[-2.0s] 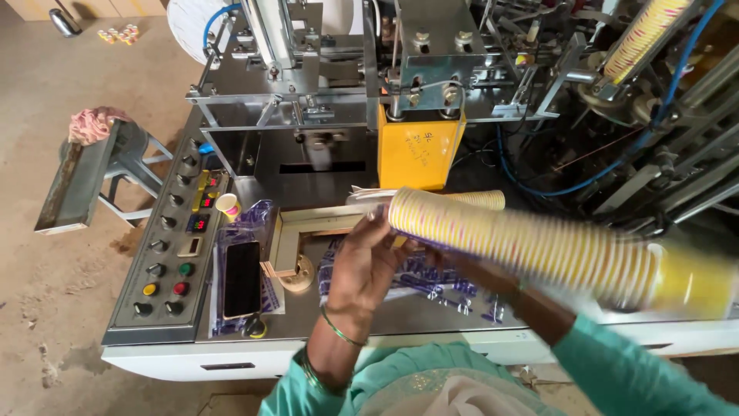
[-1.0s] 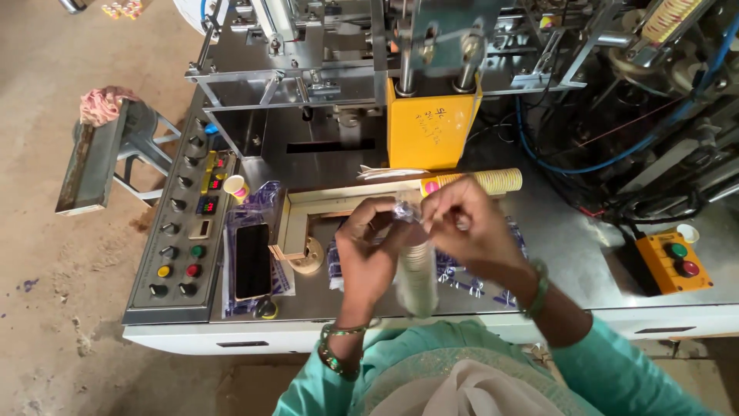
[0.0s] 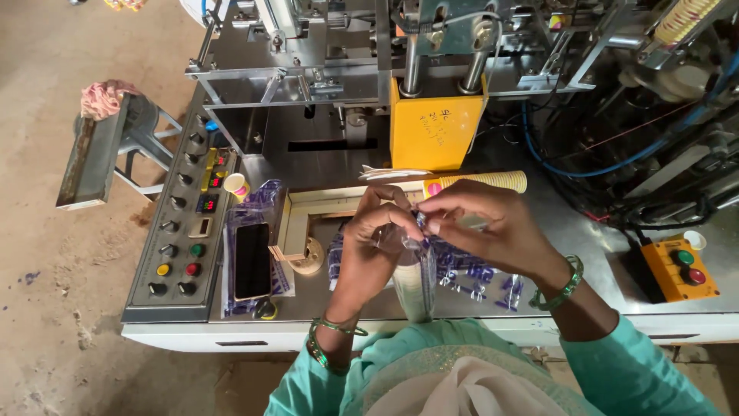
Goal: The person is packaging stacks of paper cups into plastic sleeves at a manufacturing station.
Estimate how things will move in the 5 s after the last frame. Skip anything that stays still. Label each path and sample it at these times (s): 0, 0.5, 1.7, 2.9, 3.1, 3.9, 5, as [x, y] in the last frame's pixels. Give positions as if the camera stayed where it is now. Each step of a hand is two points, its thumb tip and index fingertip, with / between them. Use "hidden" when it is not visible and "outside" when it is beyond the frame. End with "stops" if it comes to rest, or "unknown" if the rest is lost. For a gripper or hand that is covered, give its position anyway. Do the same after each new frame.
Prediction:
sleeved stack of paper cups: [413, 277] [400, 294] [413, 300] outside outside hidden hidden
printed clear plastic sleeve: hidden hidden hidden hidden hidden [450, 255] [440, 240]
left hand: [415, 236]/[420, 233] [415, 263]/[415, 258] [435, 268]/[437, 264] outside outside [362, 229]/[343, 219] [344, 247]/[338, 256]
right hand: [441, 224]/[430, 202] [440, 230]/[433, 215] [448, 247]/[444, 237] unknown

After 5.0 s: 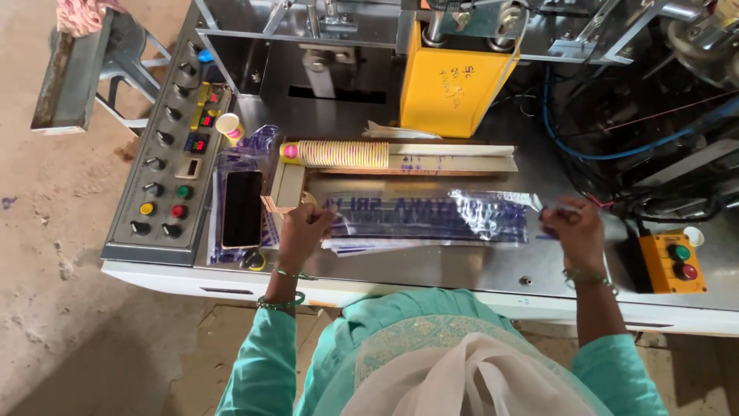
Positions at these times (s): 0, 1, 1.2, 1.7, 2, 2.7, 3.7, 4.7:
printed clear plastic sleeve: [439, 214] [415, 223] [422, 224] [446, 196] [427, 196] [442, 230] [411, 240] [407, 231]
left hand: [337, 213]/[330, 222] [410, 224]/[398, 221] [421, 223]/[423, 214] [407, 186]/[411, 183] [430, 196]/[433, 183] [445, 196]/[444, 194] [355, 192]/[364, 202] [353, 191]/[362, 202]
right hand: [547, 215]/[559, 202] [427, 221]/[432, 223] [432, 220]/[440, 226] [423, 224]/[432, 227] [430, 199]/[432, 154] [449, 205]/[451, 211] outside outside

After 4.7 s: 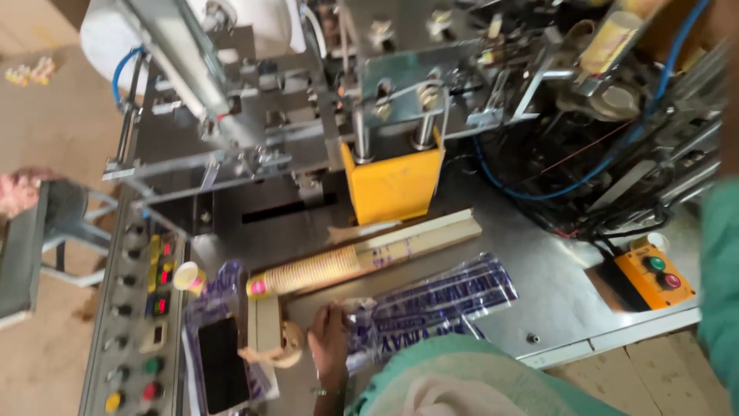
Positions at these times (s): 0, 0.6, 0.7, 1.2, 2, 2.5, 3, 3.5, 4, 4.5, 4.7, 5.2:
stack of yellow paper cups: [305, 273] [305, 273] [305, 273] [305, 278] [308, 272] [309, 272] [322, 268] [421, 296] [450, 329] [422, 357] [429, 308] [418, 327]
stack of yellow paper cups: hidden [426, 244] [427, 250] [429, 263] [426, 232] [431, 230] [465, 228] stops
printed clear plastic sleeve: [398, 333] [379, 340] [379, 340] [386, 334] [397, 325] [397, 327] [350, 335] [389, 322] [400, 230] [409, 354] [436, 314] [455, 321]
left hand: [334, 306]/[346, 314] [358, 315]/[362, 313] [353, 318]/[356, 314] [355, 298]/[354, 297] [379, 288]/[376, 291] [379, 289]/[375, 297] [279, 298]/[275, 303] [375, 256]/[377, 245] [398, 242]/[402, 227] [485, 371]/[490, 356] [523, 400]/[523, 372] [459, 338]/[444, 311]
right hand: [636, 47]/outside [391, 257]/[392, 253] [401, 263]/[398, 263] [471, 249]/[485, 236] [390, 263]/[381, 236] [383, 264]/[380, 235] [371, 275]/[354, 247] [395, 264]/[388, 213] [428, 303]/[417, 250] [487, 368]/[473, 320] [461, 316]/[468, 299] [516, 335]/[503, 342]

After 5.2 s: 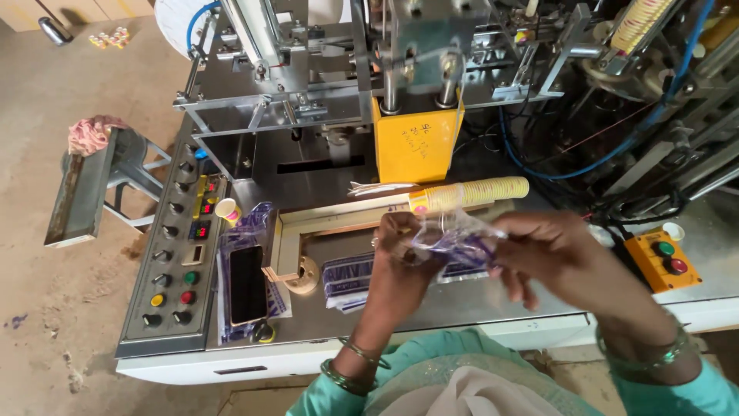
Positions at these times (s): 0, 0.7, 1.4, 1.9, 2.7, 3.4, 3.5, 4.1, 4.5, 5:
stack of yellow paper cups: [413, 248] [420, 238] [423, 280] [426, 289] outside hidden hidden hidden hidden hidden
stack of yellow paper cups: [469, 193] [469, 193] [469, 193] [469, 193] [410, 182] [331, 216] stops
printed clear plastic sleeve: [445, 240] [427, 224] [422, 262] [428, 272] outside hidden hidden hidden hidden hidden
printed clear plastic sleeve: hidden hidden hidden hidden hidden [396, 260] [405, 262] [413, 264] [419, 259] [414, 263]
left hand: [448, 260]/[437, 235] [432, 227]/[434, 223] [410, 235]/[413, 214] [423, 267]/[436, 252] outside [232, 389]/[244, 375] [366, 317]/[367, 301] [391, 284]/[386, 281] [393, 264]/[387, 260] [368, 283]/[374, 270]
right hand: [495, 249]/[484, 257] [462, 226]/[463, 227] [434, 244]/[449, 229] [455, 211]/[450, 203] [457, 191]/[456, 190] [443, 263]/[443, 245] [446, 269]/[450, 252] [447, 276]/[455, 267] [438, 282]/[447, 251] [464, 268]/[462, 237]

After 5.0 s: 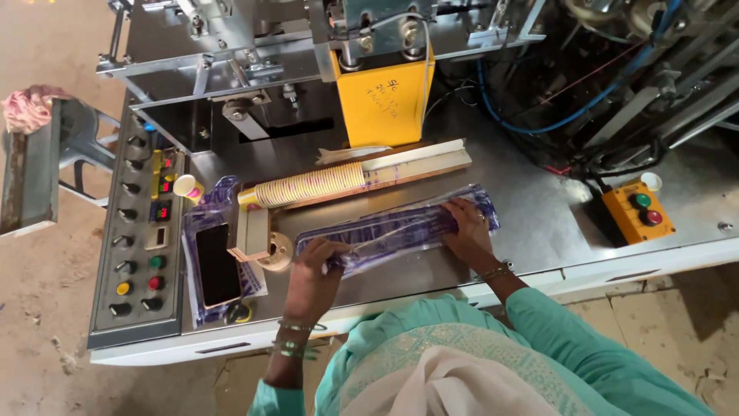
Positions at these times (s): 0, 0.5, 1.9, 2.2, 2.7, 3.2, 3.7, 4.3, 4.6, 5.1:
stack of yellow paper cups: outside outside outside outside outside outside outside [507, 97] [399, 163] [388, 167]
printed clear plastic sleeve: [395, 235] [382, 234] [403, 249] [407, 247] [385, 236] [387, 244] [380, 240] [370, 253] [375, 247] [374, 245]
left hand: [343, 263]/[349, 249] [326, 252]/[313, 235] [397, 239]/[388, 239] [394, 235]/[391, 226] [342, 195]/[344, 191] [340, 215]/[352, 216] [338, 219]/[346, 220] [339, 225]/[347, 225] [352, 221]/[358, 222] [363, 214]/[361, 215]
right hand: [448, 235]/[445, 203] [447, 229]/[458, 195] [419, 228]/[425, 230] [422, 224]/[431, 222] [414, 232]/[417, 230] outside outside [471, 135]/[505, 101] [403, 177]/[401, 180] [408, 181]/[405, 158]

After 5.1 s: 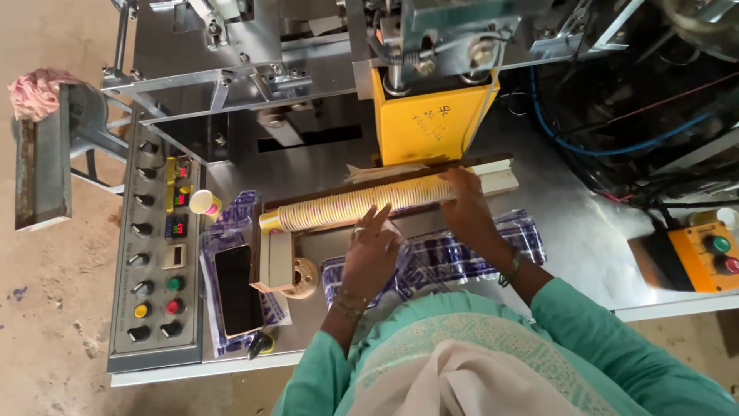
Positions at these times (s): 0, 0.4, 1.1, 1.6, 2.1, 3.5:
stack of yellow paper cups: [326, 210] [328, 208] [341, 220] [434, 282] [436, 322] outside
stack of yellow paper cups: [430, 190] [439, 185] [487, 188] stops
printed clear plastic sleeve: [406, 272] [407, 269] [356, 266] [390, 265] [371, 270] [486, 403]
left hand: [398, 240]/[394, 240] [398, 235]/[394, 242] [310, 237]/[303, 236] [347, 172]/[352, 162] [337, 175]/[306, 169] [498, 363]/[500, 353]
right hand: [448, 200]/[446, 174] [409, 211]/[404, 182] [399, 240]/[381, 199] [411, 239]/[398, 153] [400, 293]/[389, 213] [475, 379]/[445, 336]

